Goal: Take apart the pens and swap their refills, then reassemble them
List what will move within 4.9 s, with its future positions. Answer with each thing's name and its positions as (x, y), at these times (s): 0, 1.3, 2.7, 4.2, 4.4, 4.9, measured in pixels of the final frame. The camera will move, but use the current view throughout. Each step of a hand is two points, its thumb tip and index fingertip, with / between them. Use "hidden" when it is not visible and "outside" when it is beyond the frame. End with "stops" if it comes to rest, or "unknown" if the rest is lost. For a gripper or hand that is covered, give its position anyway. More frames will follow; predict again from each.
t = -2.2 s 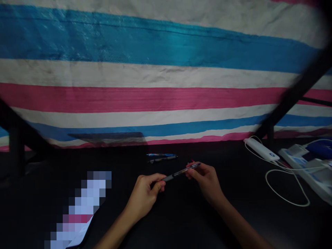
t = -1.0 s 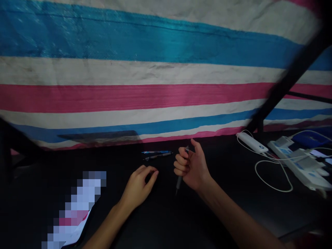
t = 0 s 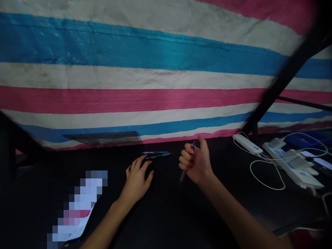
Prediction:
gray retractable pen: (187, 165) (207, 161) hidden hidden hidden (200, 172)
bunch of red and blue pens: (209, 177) (209, 177) (192, 168) (195, 174) (195, 173) (194, 170)
right hand: (195, 137)/(195, 154) (200, 155)/(197, 150) (188, 169)/(187, 158) (191, 167)/(189, 163) (193, 165)/(191, 160) (195, 163)/(193, 160)

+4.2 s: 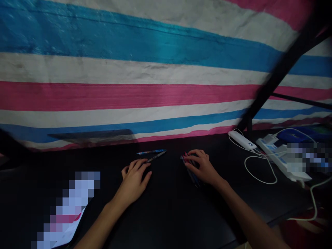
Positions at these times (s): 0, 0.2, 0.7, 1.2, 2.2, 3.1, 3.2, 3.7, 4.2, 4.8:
gray retractable pen: (155, 157) (155, 157) (156, 158) (152, 164) (157, 172) (159, 173) (161, 172) (160, 169) (161, 175) (159, 177)
left hand: (150, 172)/(152, 166) (150, 172)/(152, 166) (149, 171)/(152, 168) (147, 171)/(149, 169) (156, 171)/(153, 161) (152, 174)/(154, 170) (152, 174)/(154, 170) (149, 170)/(152, 167) (155, 176)/(155, 177) (152, 178)/(151, 183)
right hand: (187, 165)/(185, 160) (189, 163)/(187, 158) (191, 161)/(189, 157) (193, 157)/(191, 153) (167, 174)/(160, 174) (167, 173)/(166, 182) (168, 171)/(166, 179) (172, 165)/(173, 178) (170, 168)/(172, 181) (167, 177)/(164, 179)

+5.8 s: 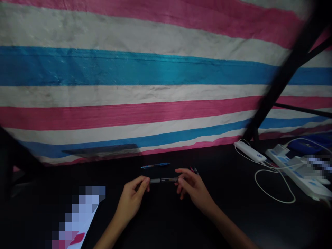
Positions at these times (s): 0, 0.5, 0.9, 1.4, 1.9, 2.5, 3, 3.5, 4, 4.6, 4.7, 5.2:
gray retractable pen: (167, 180) (167, 181) (166, 180) (169, 180) (168, 181) (166, 179) (170, 174) (169, 173) (170, 178) (167, 180) (168, 181) (168, 183)
left hand: (150, 180)/(149, 190) (152, 181)/(153, 178) (152, 181)/(152, 179) (154, 182)/(154, 181) (154, 182)/(155, 182) (151, 180)/(152, 179) (148, 178)/(148, 176) (147, 178)/(148, 175) (154, 183)/(155, 181) stops
right hand: (178, 180)/(175, 176) (178, 180)/(178, 177) (177, 181)/(177, 179) (178, 182)/(178, 175) (178, 181)/(178, 177) (179, 180)/(179, 175) (185, 174)/(188, 165) (187, 172)/(191, 163) (182, 176)/(186, 167) (178, 179)/(178, 178) (180, 176)/(180, 185) (182, 175)/(181, 174)

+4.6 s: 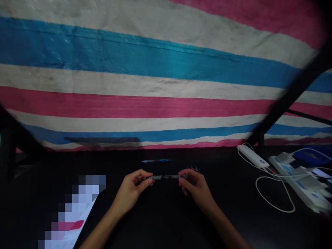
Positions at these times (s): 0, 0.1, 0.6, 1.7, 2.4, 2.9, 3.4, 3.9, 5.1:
gray retractable pen: (168, 177) (169, 179) (168, 180) (167, 181) (168, 181) (169, 187) (171, 184) (174, 178) (186, 180)
left hand: (154, 180)/(153, 178) (154, 181)/(154, 178) (155, 180)/(155, 179) (154, 180)/(154, 178) (152, 177)/(153, 180) (155, 185)/(153, 196) (157, 184)/(160, 186) (162, 189)/(165, 186) (159, 186)/(157, 192)
right hand: (180, 178)/(179, 176) (181, 175)/(180, 183) (183, 174)/(182, 173) (181, 177)/(180, 185) (177, 186)/(176, 180) (177, 191)/(176, 186) (180, 181)/(182, 192) (183, 174)/(182, 180) (192, 150)/(191, 166)

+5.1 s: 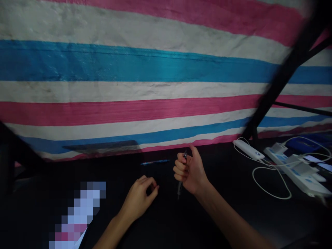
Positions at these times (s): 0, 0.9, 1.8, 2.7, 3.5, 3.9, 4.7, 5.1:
gray retractable pen: (182, 175) (186, 176) (208, 175) (206, 179) stops
blue retractable pen: (155, 162) (155, 162) (155, 162) (157, 164) (159, 177) (165, 180) (164, 177) (163, 180)
left hand: (159, 186)/(157, 192) (158, 186)/(157, 192) (155, 184)/(156, 186) (149, 170)/(154, 168) (169, 193)/(165, 191) (161, 185)/(159, 173) (153, 179)/(152, 176) (151, 178)/(151, 175)
right hand: (187, 147)/(187, 163) (189, 148)/(191, 161) (200, 164)/(199, 163) (199, 168)/(198, 164) (164, 184)/(160, 186) (171, 183)/(168, 183) (175, 175)/(173, 180) (175, 175)/(172, 184)

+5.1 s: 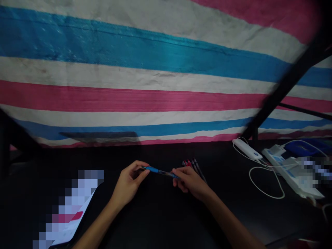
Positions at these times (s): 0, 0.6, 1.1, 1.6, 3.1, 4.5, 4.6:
blue retractable pen: (161, 172) (159, 175) (157, 180) (163, 168) (164, 167) (166, 161) (166, 161)
left hand: (149, 170)/(149, 167) (151, 176)/(151, 174) (148, 177)/(146, 182) (149, 173)/(151, 170) (148, 168)/(149, 166) (142, 165)/(143, 161) (143, 165)/(143, 162)
right hand: (173, 168)/(170, 178) (169, 171)/(168, 185) (164, 183)/(162, 183) (174, 168)/(171, 165) (173, 169)/(171, 167) (185, 160)/(185, 157) (184, 160)/(184, 158)

